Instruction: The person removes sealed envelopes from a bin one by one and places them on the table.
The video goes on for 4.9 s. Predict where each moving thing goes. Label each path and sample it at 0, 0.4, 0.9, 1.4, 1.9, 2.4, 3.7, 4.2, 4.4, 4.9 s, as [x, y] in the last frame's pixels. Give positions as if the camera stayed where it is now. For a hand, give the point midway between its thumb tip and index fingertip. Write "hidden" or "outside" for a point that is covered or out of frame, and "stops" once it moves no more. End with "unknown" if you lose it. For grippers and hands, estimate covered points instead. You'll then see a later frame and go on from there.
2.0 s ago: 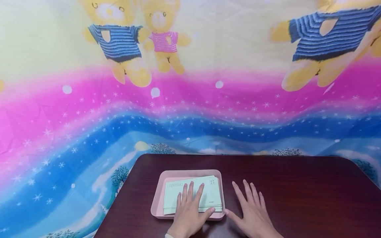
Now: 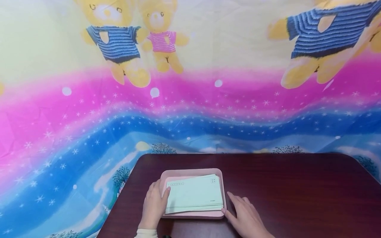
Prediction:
pink plastic tray: [190, 194] [190, 194] [190, 195] [190, 199] stops
left hand: [165, 184] [161, 190] [161, 193] [163, 193] [162, 193] [162, 191] [184, 190] [191, 194] [193, 195] [197, 197]
right hand: [227, 202] [227, 204] [226, 208] [222, 218] [221, 223] [223, 220] [223, 205] [220, 203] [217, 202] [210, 196]

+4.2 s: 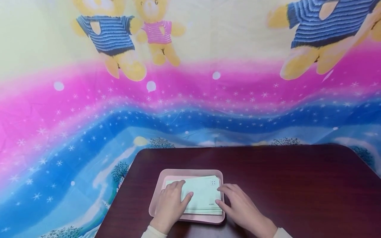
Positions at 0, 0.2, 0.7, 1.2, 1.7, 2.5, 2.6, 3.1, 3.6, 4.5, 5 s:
pale green envelope: [192, 194] [192, 194] [192, 194] [192, 194] [192, 194] [195, 190] [195, 190] [194, 190] [198, 185] [213, 176] [222, 176]
left hand: [190, 188] [192, 190] [196, 191] [199, 192] [198, 191] [196, 189] [196, 189] [195, 190] [192, 190] [199, 189] [204, 189]
right hand: [219, 197] [216, 195] [209, 190] [207, 190] [208, 194] [206, 184] [206, 182] [206, 180] [209, 176] [225, 169] [236, 168]

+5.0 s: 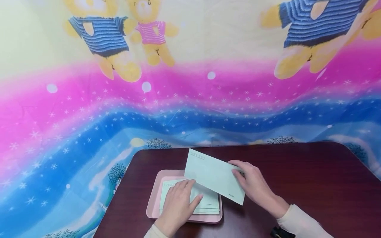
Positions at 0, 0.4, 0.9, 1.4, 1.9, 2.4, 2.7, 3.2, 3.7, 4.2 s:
pale green envelope: [215, 176] [226, 175] [240, 176] [253, 177] [266, 175] [278, 175] [286, 175] [293, 177] [297, 177] [302, 177]
left hand: [200, 189] [205, 189] [214, 191] [220, 192] [224, 192] [230, 194] [233, 195] [239, 199] [243, 201] [246, 203]
right hand: [232, 167] [244, 167] [260, 169] [275, 170] [289, 169] [300, 169] [307, 169] [314, 170] [319, 169] [324, 169]

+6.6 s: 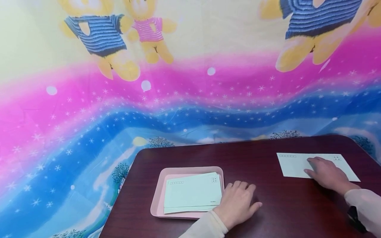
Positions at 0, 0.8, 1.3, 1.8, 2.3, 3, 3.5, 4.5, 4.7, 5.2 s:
pale green envelope: [315, 167] [322, 161] stops
left hand: [260, 197] [264, 198] [264, 196] [260, 191] [252, 188] [241, 186] [235, 188] [218, 192] [215, 193] [209, 195]
right hand: [311, 167] [319, 161] [319, 161] [313, 157] [300, 157] [278, 163] [268, 168] [249, 188] [246, 192] [240, 196]

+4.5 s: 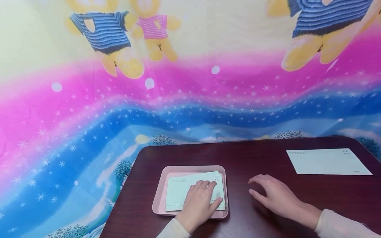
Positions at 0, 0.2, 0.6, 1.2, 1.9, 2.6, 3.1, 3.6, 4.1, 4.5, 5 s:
left hand: [220, 191] [218, 192] [211, 194] [202, 196] [194, 196] [188, 194] [188, 193] [188, 191] unknown
right hand: [252, 189] [249, 192] [242, 196] [234, 201] [226, 198] [213, 197] [211, 193] [210, 189] [209, 191] [208, 189] [209, 182]

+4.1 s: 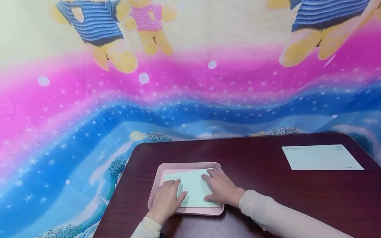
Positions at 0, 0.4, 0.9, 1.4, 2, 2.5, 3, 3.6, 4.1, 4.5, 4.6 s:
pale green envelope: [190, 186] [190, 187] [190, 187] [192, 188] [192, 183] [191, 181] [194, 177] [199, 173] [203, 172] [205, 171] [207, 171]
right hand: [205, 188] [204, 186] [205, 179] [205, 177] [205, 173] [204, 171] [208, 167] [214, 165] [218, 163] [221, 163] [223, 163]

